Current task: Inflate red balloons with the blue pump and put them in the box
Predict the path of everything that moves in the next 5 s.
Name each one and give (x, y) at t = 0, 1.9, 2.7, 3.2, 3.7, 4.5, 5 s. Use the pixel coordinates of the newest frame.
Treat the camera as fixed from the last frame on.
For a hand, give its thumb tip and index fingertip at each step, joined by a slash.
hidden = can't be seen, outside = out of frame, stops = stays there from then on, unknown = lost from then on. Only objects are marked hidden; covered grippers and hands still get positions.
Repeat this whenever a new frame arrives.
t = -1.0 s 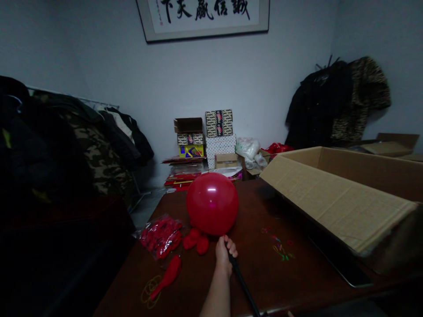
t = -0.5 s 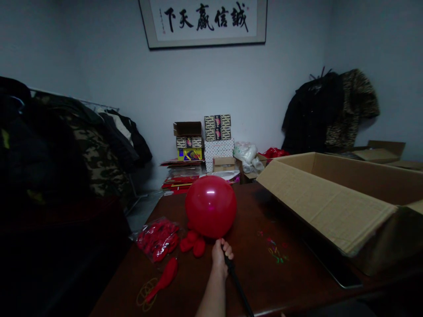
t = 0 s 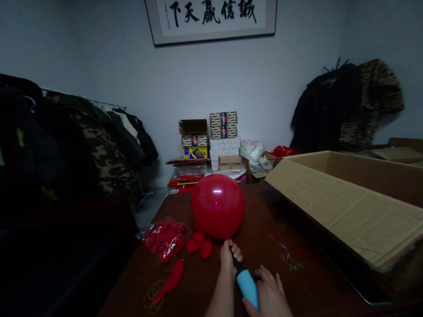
blue hand pump: (249, 290) (248, 289) outside outside (253, 300) outside outside

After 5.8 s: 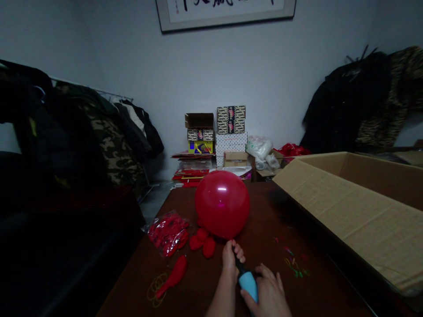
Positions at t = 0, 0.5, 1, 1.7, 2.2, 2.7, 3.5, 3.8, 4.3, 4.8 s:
inflated red balloon: (222, 204) (225, 202) (226, 196) (221, 186) (218, 175) (240, 163) (252, 186) (253, 186) (249, 190) (242, 184)
blue hand pump: (249, 290) (259, 298) (261, 287) (268, 285) (274, 276) stops
left hand: (234, 238)/(234, 245) (236, 235)/(237, 244) (239, 225)/(240, 232) (226, 214)/(231, 221) (228, 214)/(232, 221) unknown
right hand: (247, 289)/(251, 280) (247, 264)/(246, 260) (246, 249)/(243, 243) (250, 242)/(250, 243) (251, 227)/(246, 216) (232, 209)/(223, 202) (232, 202)/(226, 198) (232, 198)/(228, 196) (236, 203)/(230, 190) (278, 204)/(275, 197)

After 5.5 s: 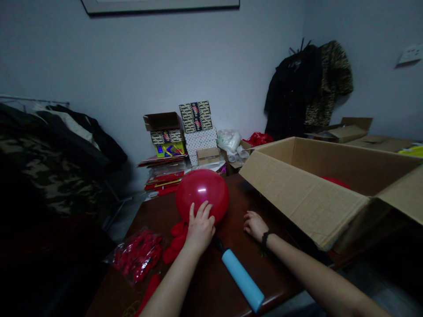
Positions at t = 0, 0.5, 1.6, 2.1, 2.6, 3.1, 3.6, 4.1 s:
inflated red balloon: (202, 198) (195, 204) (169, 247) (180, 235) (188, 228) (188, 226) (193, 222) (166, 241)
left hand: (213, 224)/(215, 223) (207, 222)/(208, 221) (169, 229)/(175, 230) (179, 229)/(183, 229) (180, 226)/(185, 227) (185, 225)/(190, 226) (184, 223)/(189, 225) (184, 221)/(188, 222)
right hand: (242, 227)/(243, 221) (235, 221)/(236, 222) (180, 224)/(177, 226) (186, 222)/(184, 222) (189, 222)/(187, 222) (192, 222)/(190, 221) (192, 221)/(186, 220) (190, 226)/(192, 222)

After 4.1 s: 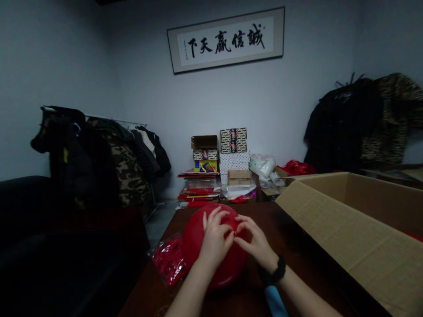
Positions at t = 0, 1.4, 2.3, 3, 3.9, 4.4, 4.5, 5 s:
inflated red balloon: (215, 246) (223, 244) (242, 237) (241, 221) (239, 240) (237, 233) (236, 234) (225, 249)
left hand: (231, 232)/(235, 235) (234, 236)/(238, 237) (233, 232)/(235, 232) (226, 229)/(230, 229) (228, 233)/(228, 233) (225, 242)/(230, 238) (224, 242)/(230, 236) (223, 226)/(225, 230)
right hand: (236, 239)/(237, 235) (237, 237)/(237, 220) (235, 232)/(231, 231) (229, 227)/(226, 229) (224, 233)/(226, 234) (227, 234)/(226, 235) (228, 234)/(227, 234) (230, 228)/(228, 229)

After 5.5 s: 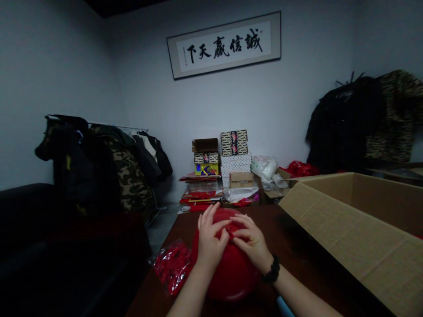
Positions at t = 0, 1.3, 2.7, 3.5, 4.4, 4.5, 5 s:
inflated red balloon: (226, 255) (237, 262) (243, 269) (241, 250) (232, 261) stops
left hand: (223, 227)/(232, 221) (223, 231)/(232, 224) (237, 238)/(240, 237) (239, 238)/(246, 229) (231, 238)/(238, 236) (232, 238)/(238, 237) (237, 243)/(243, 247)
right hand: (233, 238)/(231, 239) (228, 249)/(230, 247) (236, 237)/(235, 238) (239, 234)/(239, 236) (248, 235)/(253, 240) (252, 229)/(255, 234) (256, 223)/(251, 229)

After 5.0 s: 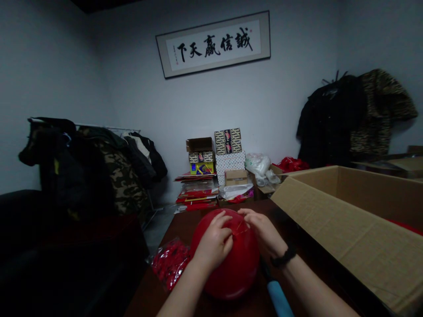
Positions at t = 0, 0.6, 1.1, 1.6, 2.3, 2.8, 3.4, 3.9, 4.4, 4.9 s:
inflated red balloon: (225, 254) (216, 238) (227, 236) (228, 236) (232, 240) (238, 241) (233, 247) (244, 229) (240, 232) (230, 253)
left hand: (230, 236)/(235, 239) (233, 246)/(235, 247) (231, 246)/(233, 246) (232, 244)/(235, 244) (231, 241)/(236, 242) (230, 239)/(234, 239) (222, 230)/(224, 228) (216, 230)/(219, 231) stops
right hand: (246, 216)/(242, 222) (248, 226)/(248, 227) (249, 231)/(245, 233) (247, 226)/(243, 224) (235, 226)/(233, 221) (233, 239)/(229, 233) (227, 228)/(224, 227) (221, 230)/(218, 230) (220, 234)/(218, 235) (223, 238)/(218, 238)

